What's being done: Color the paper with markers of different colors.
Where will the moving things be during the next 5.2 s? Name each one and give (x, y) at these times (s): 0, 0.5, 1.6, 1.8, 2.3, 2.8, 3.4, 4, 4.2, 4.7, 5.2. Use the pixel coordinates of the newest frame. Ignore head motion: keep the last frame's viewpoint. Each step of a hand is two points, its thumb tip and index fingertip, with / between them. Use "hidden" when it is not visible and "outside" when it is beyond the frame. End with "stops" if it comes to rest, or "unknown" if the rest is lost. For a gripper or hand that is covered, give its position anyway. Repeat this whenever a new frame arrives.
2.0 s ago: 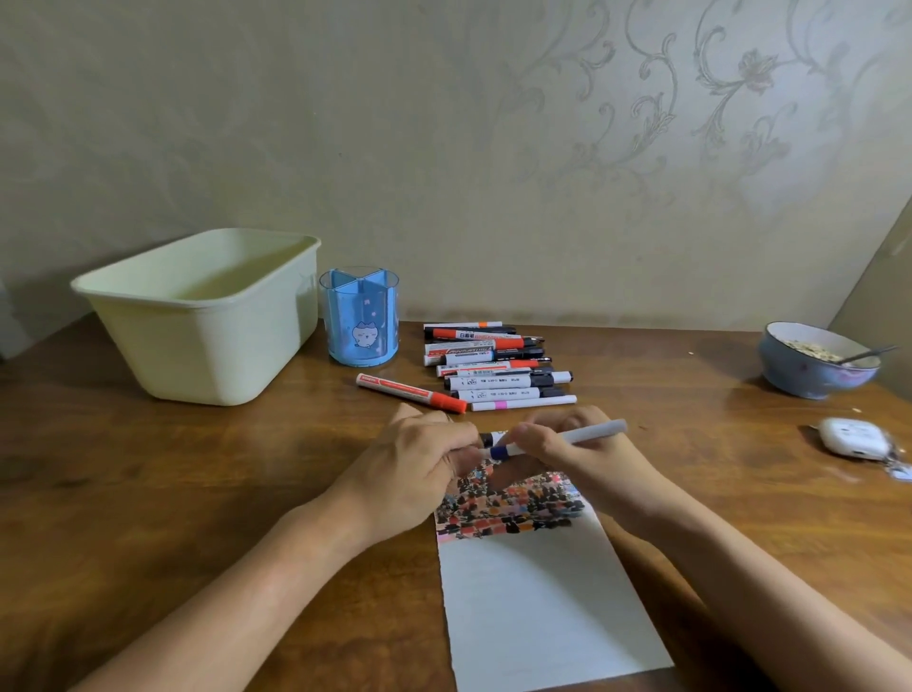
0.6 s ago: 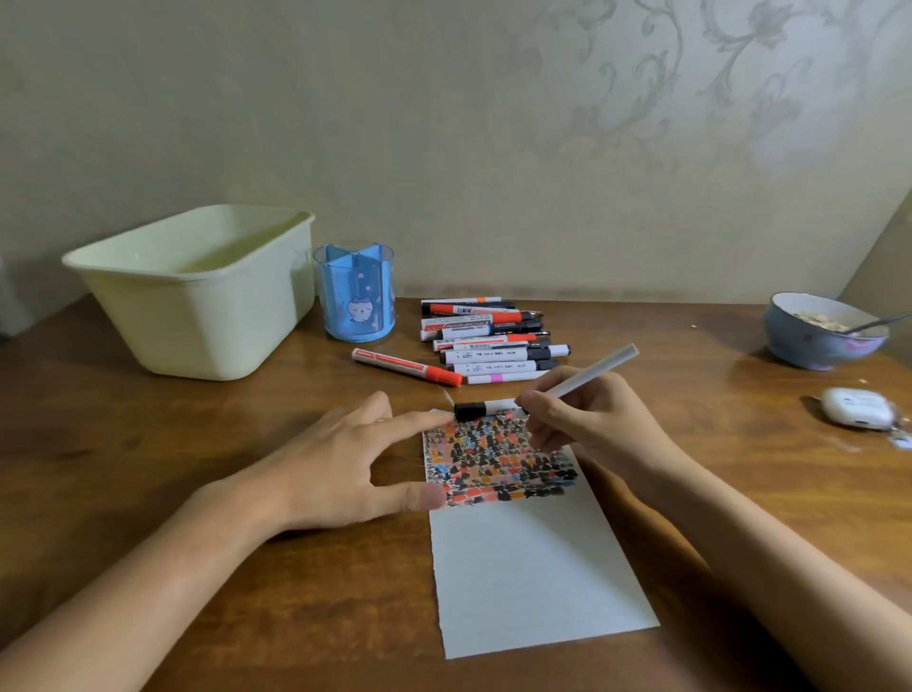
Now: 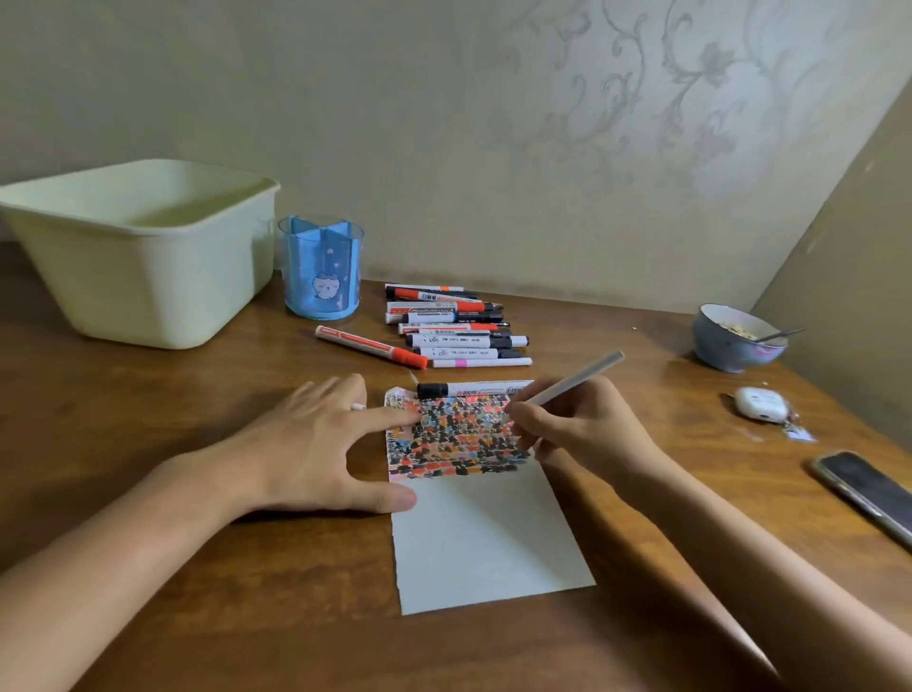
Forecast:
thin white marker with blue band: (564, 385) (586, 417) (581, 423) (586, 419) (578, 422) (581, 422) (593, 395) (484, 347) (487, 350) (475, 361) (455, 371)
left hand: (419, 495)/(432, 406) (416, 499)/(434, 409) (417, 498)/(433, 407) (418, 500)/(434, 409) (416, 501)/(430, 410) (416, 501)/(430, 410) (421, 499)/(430, 405) (370, 370)/(396, 355) (380, 390)/(369, 371) (404, 399)/(384, 394) (400, 392)/(391, 379)
right hand: (511, 407)/(510, 411) (531, 441)/(532, 449) (525, 448)/(528, 456) (528, 447)/(531, 455) (527, 451)/(529, 461) (528, 452)/(531, 460) (532, 421)/(532, 424) (449, 362)/(453, 371) (468, 351)/(456, 374) (461, 358)/(452, 374) (450, 379)/(435, 382)

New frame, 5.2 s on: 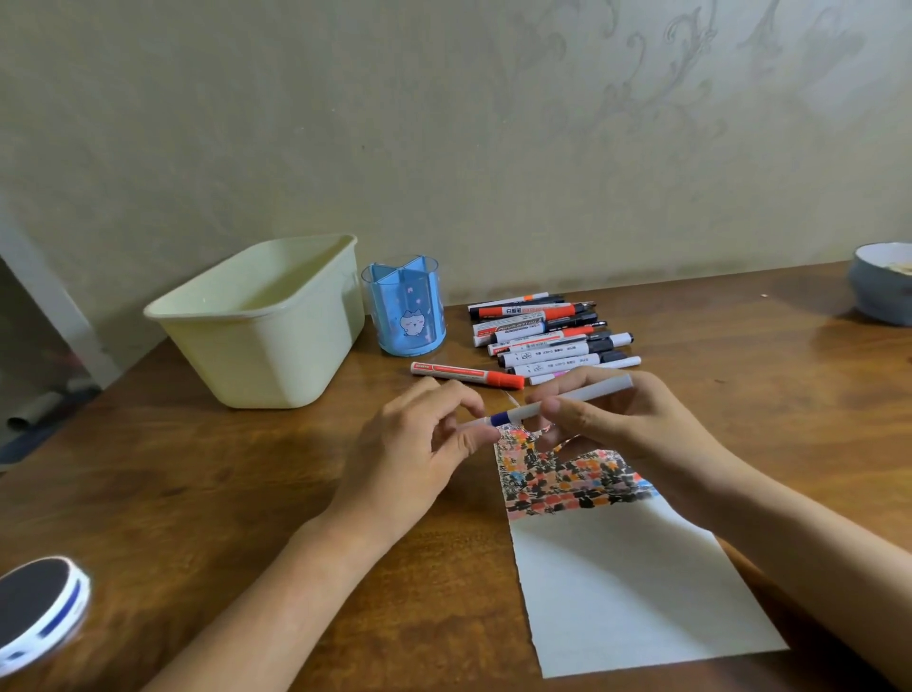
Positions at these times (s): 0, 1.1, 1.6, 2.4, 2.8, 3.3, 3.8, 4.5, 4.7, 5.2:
thin white marker with blue band: (553, 404) (483, 400) (349, 402) (339, 419) stops
black whiteboard marker: (585, 410) (585, 410) (585, 410) (545, 400) (537, 414) (573, 413) (664, 366) (676, 351) (717, 383) (745, 407)
left hand: (499, 427)/(488, 411) (470, 435)/(483, 372) (361, 409)/(355, 416) (485, 425)/(485, 371) (502, 440)/(487, 425) (522, 451)/(522, 427) (486, 435)/(482, 473) (553, 535)/(524, 436) (557, 545)/(538, 434) (557, 555)/(538, 442)
right hand: (549, 405)/(534, 408) (545, 406)/(534, 384) (583, 392)/(564, 375) (570, 389)/(557, 385) (551, 398)/(548, 390) (542, 402)/(523, 424) (618, 354)/(588, 381) (610, 380)/(607, 380) (653, 409)/(647, 420) (690, 441)/(683, 451)

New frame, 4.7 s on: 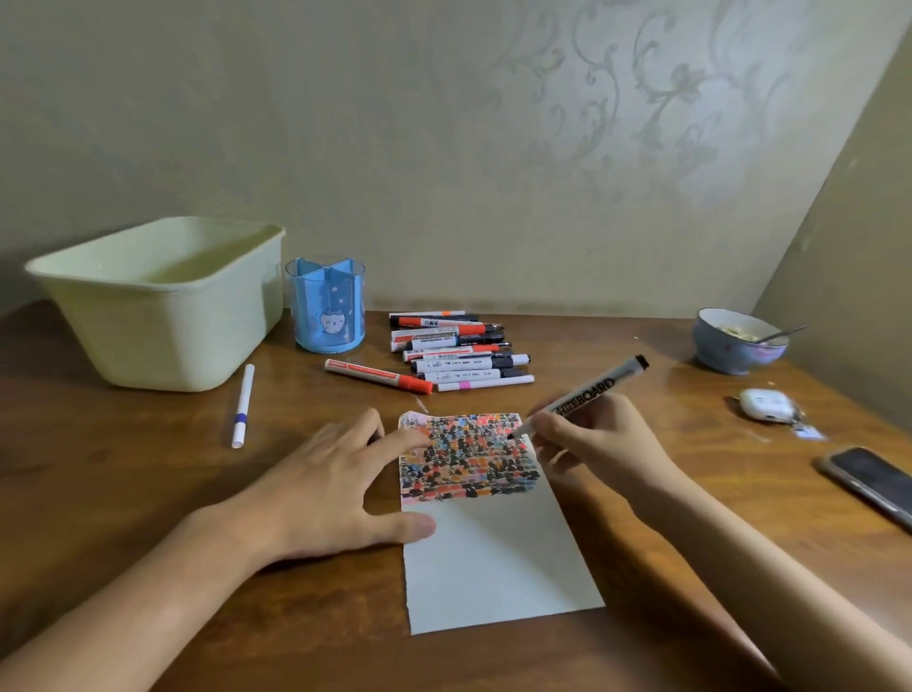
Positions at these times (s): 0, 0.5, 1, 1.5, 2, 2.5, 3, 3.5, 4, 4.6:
black whiteboard marker: (581, 397) (601, 418) (591, 423) (590, 424) (590, 423) (593, 421) (588, 400) (499, 357) (484, 380) (459, 394)
left hand: (442, 525)/(439, 431) (441, 533)/(438, 439) (442, 537)/(437, 440) (442, 535)/(438, 442) (440, 537)/(438, 441) (440, 537)/(437, 441) (441, 534)/(435, 441) (406, 434)/(408, 405) (402, 433)/(416, 407) (404, 442)/(409, 410)
right hand: (534, 416)/(530, 425) (561, 445)/(554, 453) (555, 452)/(551, 461) (554, 452)/(550, 460) (554, 455)/(551, 462) (554, 450)/(550, 458) (545, 429)/(541, 432) (455, 378)/(453, 379) (464, 374)/(461, 393) (453, 393)/(450, 396)

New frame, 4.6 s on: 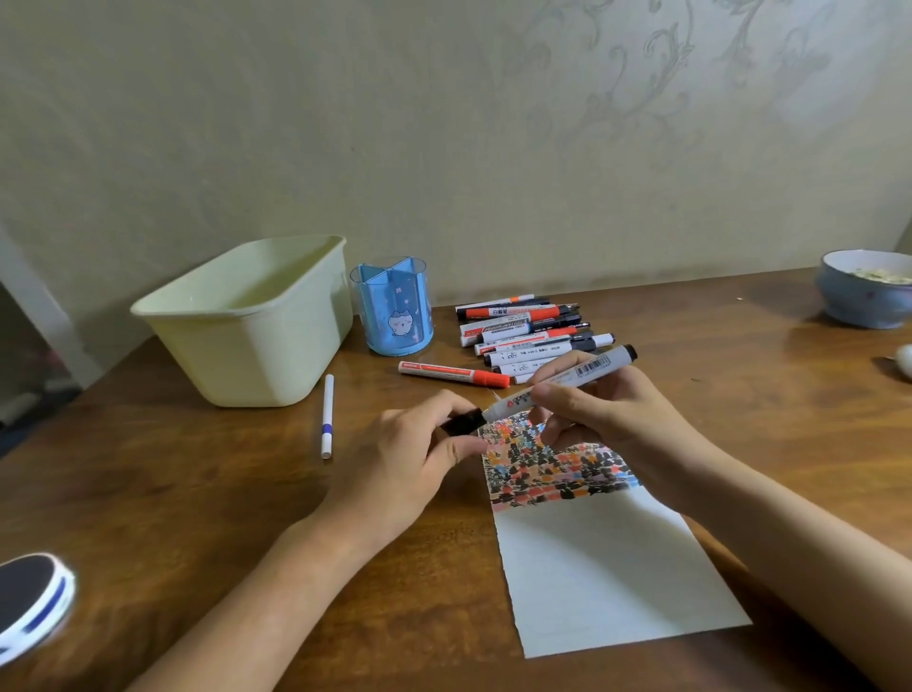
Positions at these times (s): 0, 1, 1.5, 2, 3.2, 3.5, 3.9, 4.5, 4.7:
black whiteboard marker: (542, 390) (517, 406) (433, 387) (371, 409) (362, 411) stops
thin white marker with pink band: (527, 378) (527, 378) (527, 378) (564, 371) (534, 395) (527, 397) (521, 398) (581, 401) (644, 354)
left hand: (487, 446)/(488, 410) (461, 433)/(477, 415) (441, 418)/(449, 391) (381, 412)/(380, 414) (472, 441)/(474, 405) (472, 439)/(468, 403) (482, 430)/(491, 412) (496, 445)/(504, 447) (448, 392)/(471, 399)
right hand: (535, 389)/(531, 391) (519, 403)/(506, 406) (544, 393)/(542, 370) (614, 383)/(600, 344) (573, 384)/(568, 381) (567, 386)/(563, 384) (551, 372)/(548, 397) (544, 385)/(528, 421) (604, 347)/(580, 372)

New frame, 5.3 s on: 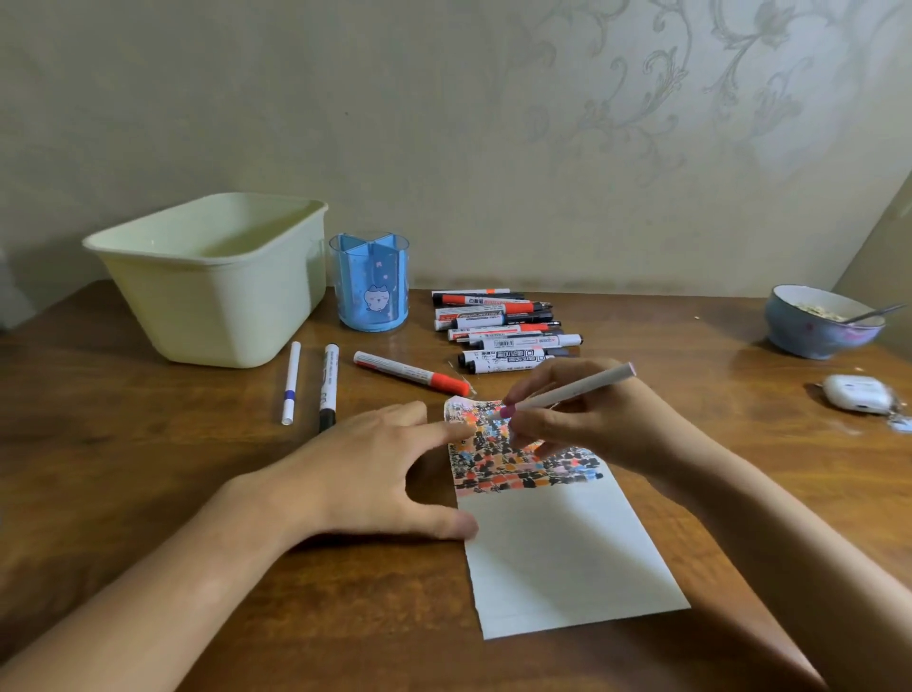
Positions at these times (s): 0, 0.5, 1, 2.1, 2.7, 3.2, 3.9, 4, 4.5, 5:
thin white marker with pink band: (564, 392) (529, 442) (526, 444) (524, 444) (526, 439) (525, 438) (548, 405) (541, 409) (530, 392) (502, 403)
left hand: (486, 527)/(487, 418) (485, 533)/(480, 423) (485, 532)/(480, 422) (486, 532)/(477, 426) (485, 533)/(480, 424) (485, 533)/(479, 423) (430, 401)/(454, 403) (429, 392)/(452, 400) (444, 410)/(435, 402) (449, 413)/(449, 404)
right hand: (513, 417)/(512, 413) (483, 480)/(484, 480) (484, 483)/(481, 482) (485, 485)/(481, 485) (488, 480)/(483, 481) (485, 477)/(480, 480) (514, 399)/(506, 416) (516, 406)/(513, 409) (527, 387)/(511, 396) (514, 398)/(491, 403)

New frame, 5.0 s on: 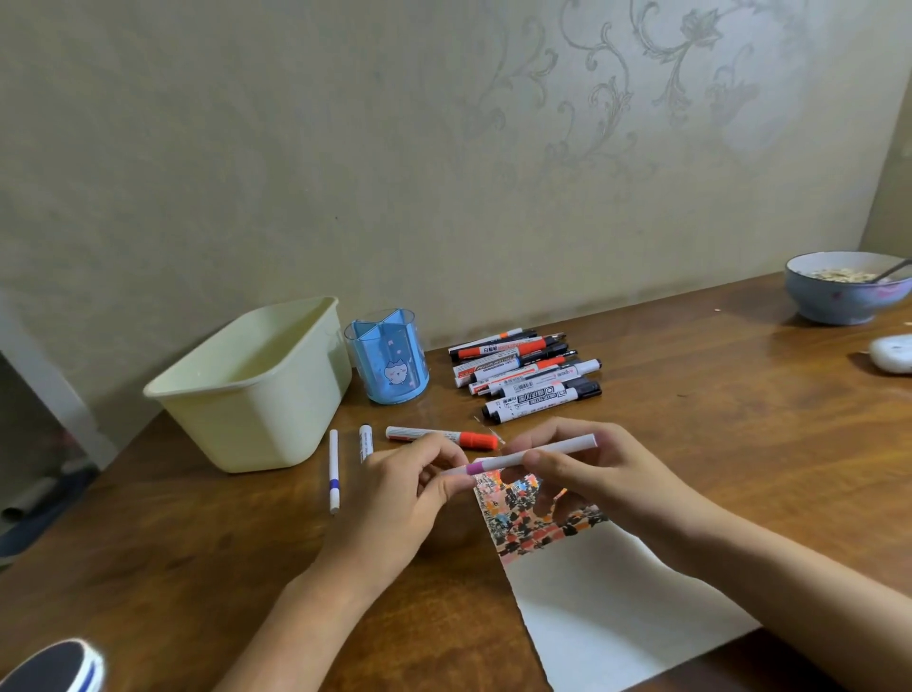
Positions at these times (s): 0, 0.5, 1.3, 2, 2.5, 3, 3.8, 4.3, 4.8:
thin white marker with pink band: (520, 457) (465, 393) (292, 309) hidden hidden hidden hidden hidden hidden
red whiteboard marker: (442, 437) (442, 437) (442, 437) (442, 437) (467, 448) (428, 399) (490, 428) (522, 437) (590, 381)
left hand: (474, 476)/(473, 466) (419, 429)/(424, 421) (273, 344)/(278, 330) (322, 339)/(328, 335) (465, 436)/(480, 423) (436, 386)/(426, 339) (474, 467)/(448, 446) (488, 479)/(492, 473) (443, 460)/(460, 472)
right hand: (526, 452)/(508, 459) (460, 385)/(440, 397) (477, 406)/(456, 418) (518, 375)/(497, 396) (517, 402)/(500, 418) (504, 509)/(487, 475) (500, 409)/(504, 422) (490, 431)/(495, 458) (553, 376)/(544, 403)

